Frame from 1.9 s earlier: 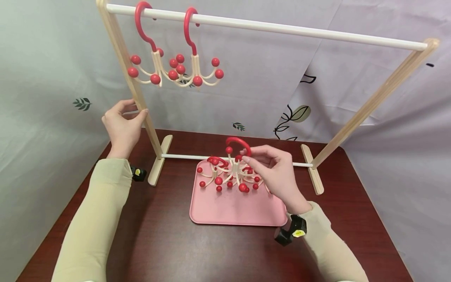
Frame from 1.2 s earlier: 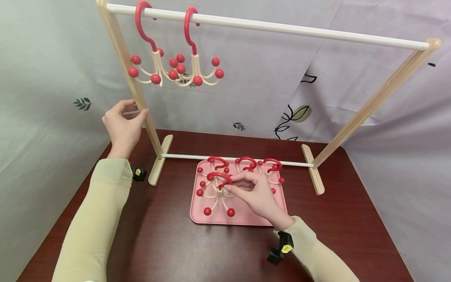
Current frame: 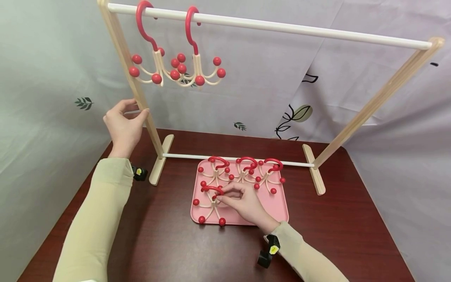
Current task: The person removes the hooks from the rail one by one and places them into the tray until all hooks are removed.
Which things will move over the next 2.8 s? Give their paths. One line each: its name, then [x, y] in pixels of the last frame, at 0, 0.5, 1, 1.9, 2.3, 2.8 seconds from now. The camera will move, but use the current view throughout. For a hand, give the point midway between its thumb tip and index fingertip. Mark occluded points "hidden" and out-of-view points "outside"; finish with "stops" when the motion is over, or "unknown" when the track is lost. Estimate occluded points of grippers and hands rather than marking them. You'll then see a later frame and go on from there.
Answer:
right hand: [215, 198] [218, 196] [219, 191] [231, 117] [213, 72] [190, 46]

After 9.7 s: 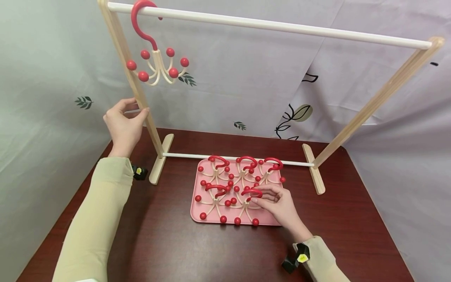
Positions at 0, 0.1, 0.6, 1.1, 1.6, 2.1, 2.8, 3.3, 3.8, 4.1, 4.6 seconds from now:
right hand: [253, 195] [254, 194] [262, 183] [267, 173] [265, 163] [260, 156] [250, 140] [237, 140] [227, 133] [220, 129] [208, 123]

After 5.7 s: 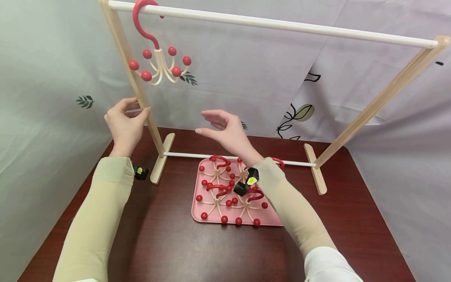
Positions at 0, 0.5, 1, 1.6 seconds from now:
right hand: [196, 121] [189, 112] [182, 91] [171, 63]

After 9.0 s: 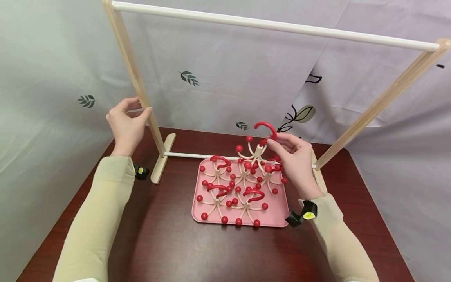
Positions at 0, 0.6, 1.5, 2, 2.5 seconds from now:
red and cream multi-prong hook: [259, 150] [271, 162] [287, 191] [280, 201] [275, 204]
right hand: [268, 139] [283, 149] [298, 183] [289, 192] [284, 197]

